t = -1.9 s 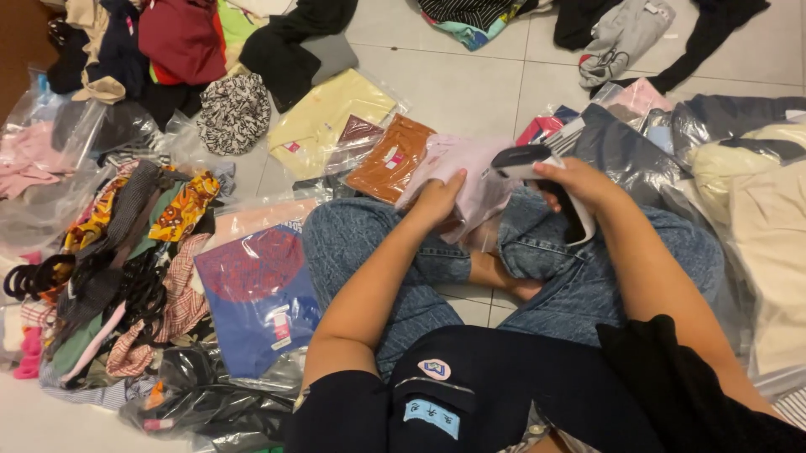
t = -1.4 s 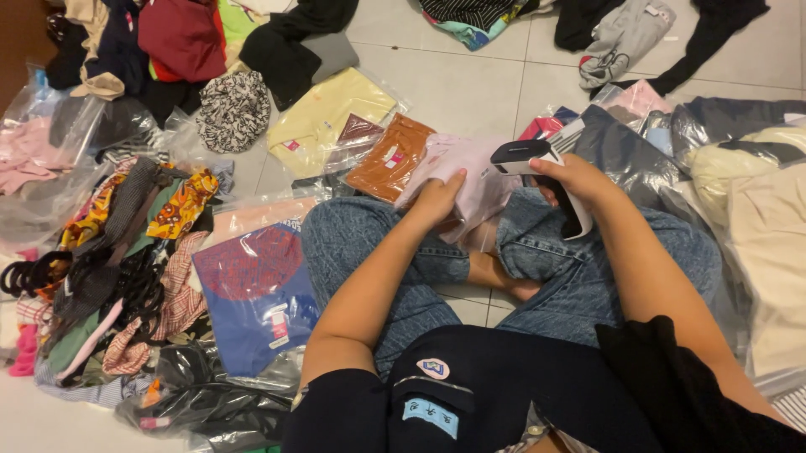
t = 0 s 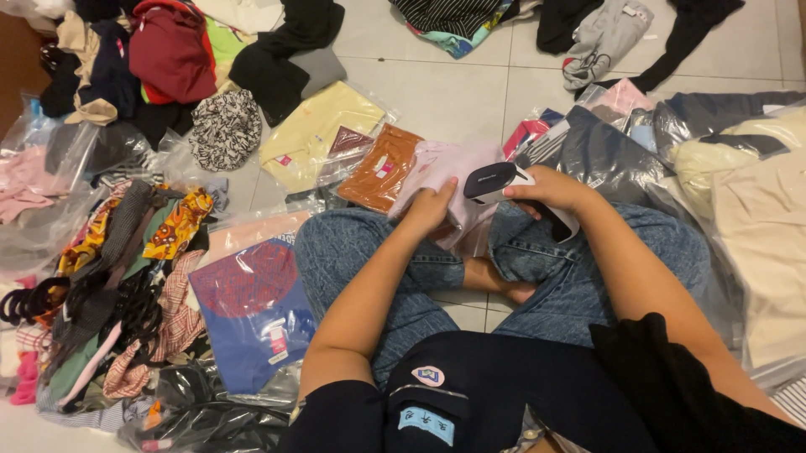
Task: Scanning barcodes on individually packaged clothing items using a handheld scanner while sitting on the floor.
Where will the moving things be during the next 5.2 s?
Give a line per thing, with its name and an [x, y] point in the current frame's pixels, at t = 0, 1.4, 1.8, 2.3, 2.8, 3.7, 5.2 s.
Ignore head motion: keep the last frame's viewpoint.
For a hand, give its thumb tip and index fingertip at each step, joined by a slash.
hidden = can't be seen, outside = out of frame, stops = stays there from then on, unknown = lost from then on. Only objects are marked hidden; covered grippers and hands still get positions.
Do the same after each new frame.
light pink garment in plastic bag: [448, 184] [447, 184] [446, 182] [443, 182] [440, 181] [425, 179] [430, 180]
left hand: [460, 178]/[445, 198] [455, 173]/[444, 191] [455, 173]/[445, 191] [437, 171]/[427, 188] stops
right hand: [502, 194]/[517, 208] [499, 179]/[516, 200] stops

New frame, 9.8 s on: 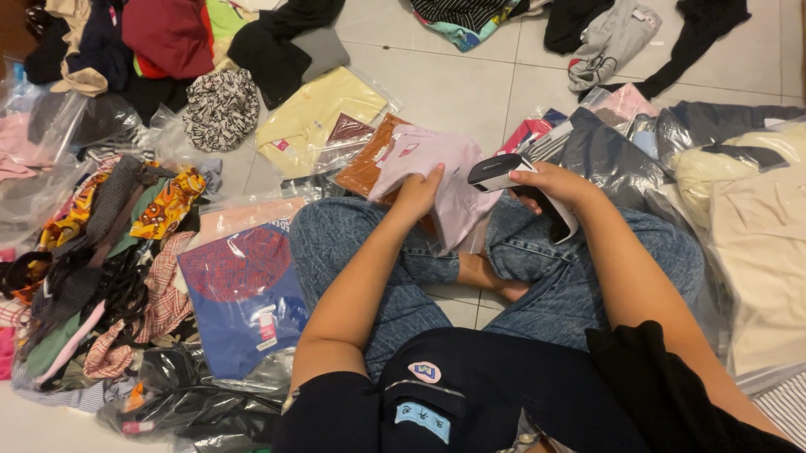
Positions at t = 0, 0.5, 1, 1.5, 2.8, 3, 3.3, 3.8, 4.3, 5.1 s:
right hand: [501, 174]/[514, 198] [502, 172]/[515, 195] [501, 173]/[515, 195] [502, 172]/[515, 194] [506, 170]/[516, 194] [505, 172]/[514, 194] [505, 168]/[515, 190] [508, 154]/[514, 184] stops

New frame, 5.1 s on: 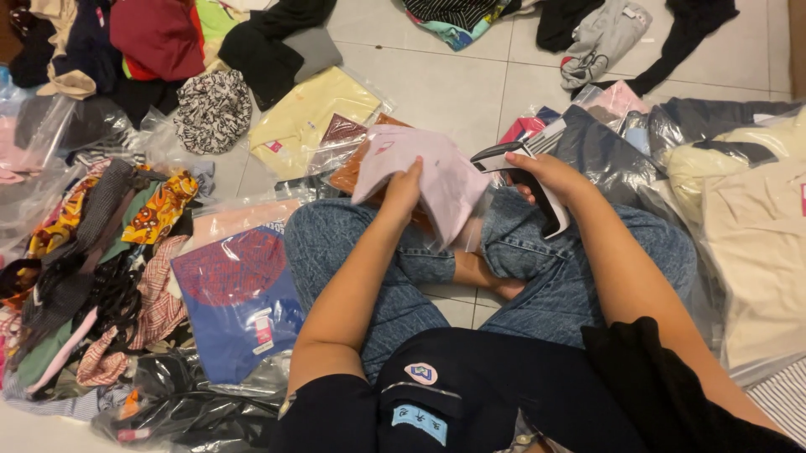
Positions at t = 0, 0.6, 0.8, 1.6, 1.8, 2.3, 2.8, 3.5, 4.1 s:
black and white handheld barcode scanner: [519, 167] [531, 175] [537, 177] [533, 186] [525, 190] [520, 191] [516, 193] [523, 183] [541, 175]
light pink garment in plastic bag: [422, 172] [401, 164] [407, 155] outside [766, 259] stops
orange garment in plastic bag: [353, 170] [353, 170] [353, 170] [353, 170] [353, 170] [409, 191] [420, 192] [433, 183] [458, 204]
left hand: [425, 154]/[419, 175] [391, 140]/[392, 152] [399, 112]/[400, 126] [694, 212]/[697, 209] [656, 259]/[679, 237] [463, 199]/[441, 177] [372, 161]/[334, 156] [423, 148]/[403, 123] [409, 121]/[413, 121]
right hand: [502, 152]/[509, 183] [517, 141]/[516, 173] [519, 140]/[515, 173] [529, 150]/[531, 178] [501, 156]/[504, 182] [499, 161]/[507, 190] [496, 166]/[504, 192] [503, 165]/[508, 181] [524, 173]/[529, 171]

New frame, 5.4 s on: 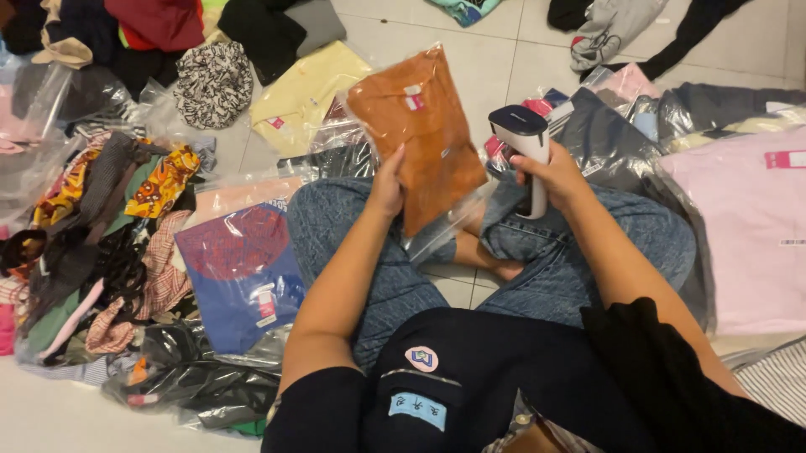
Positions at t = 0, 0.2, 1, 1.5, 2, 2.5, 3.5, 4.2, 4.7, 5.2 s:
black and white handheld barcode scanner: [529, 151] [525, 167] [513, 178] [518, 178] [508, 174] [520, 165] [500, 172] stops
orange garment in plastic bag: [419, 142] [437, 131] [443, 146] [444, 152] [433, 148] [443, 149] stops
left hand: [407, 141]/[416, 135] [417, 129]/[425, 128] [421, 134]/[420, 131] [442, 140]/[415, 135] [411, 124]/[418, 131] [416, 124]/[419, 127] [423, 120]/[422, 118] [422, 124]/[423, 123] [425, 125]/[427, 126] [426, 130]/[427, 132]
right hand: [507, 157]/[516, 151] [522, 152]/[514, 164] [517, 144]/[502, 175] [522, 146]/[508, 174] [507, 145]/[500, 171] [527, 137]/[511, 161] [500, 150]/[491, 174] [499, 154]/[490, 177] [504, 153]/[494, 175] [503, 147]/[492, 170]

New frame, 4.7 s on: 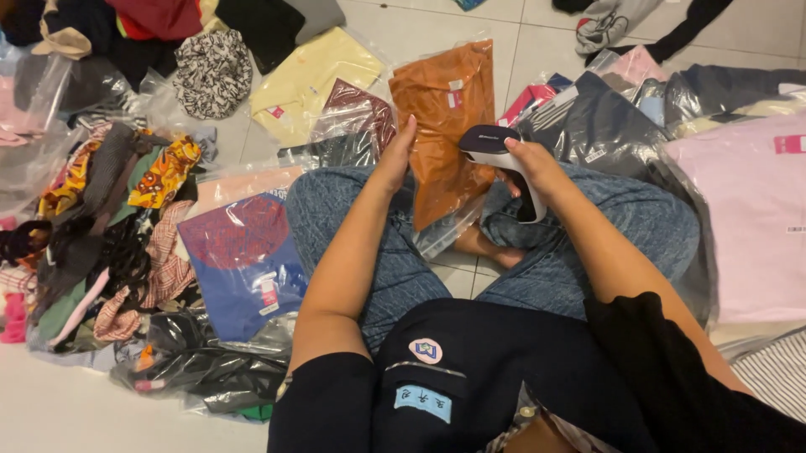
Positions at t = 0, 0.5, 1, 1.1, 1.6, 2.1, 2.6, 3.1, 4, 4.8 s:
black and white handheld barcode scanner: [505, 161] [508, 159] [508, 159] [509, 159] [509, 159] [519, 159] [542, 153] [522, 160] [512, 166] [513, 170]
orange garment in plastic bag: [445, 135] [448, 138] [448, 139] [449, 138] [450, 138] [452, 138] [435, 120] [430, 121] [447, 135] [448, 136]
left hand: [426, 110]/[429, 112] [427, 116]/[430, 118] [424, 115]/[423, 118] [423, 115]/[421, 117] [423, 115]/[421, 115] [425, 122]/[423, 117] [391, 108]/[412, 103] [397, 110]/[402, 101] [426, 116]/[426, 124] [450, 137]/[434, 127]
right hand: [507, 139]/[497, 162] [506, 133]/[495, 157] [507, 132]/[496, 156] [508, 131]/[497, 155] [507, 131]/[495, 156] [529, 120]/[495, 142] [568, 106]/[522, 138] [527, 124]/[493, 148] [508, 132]/[488, 162] [504, 132]/[492, 169]

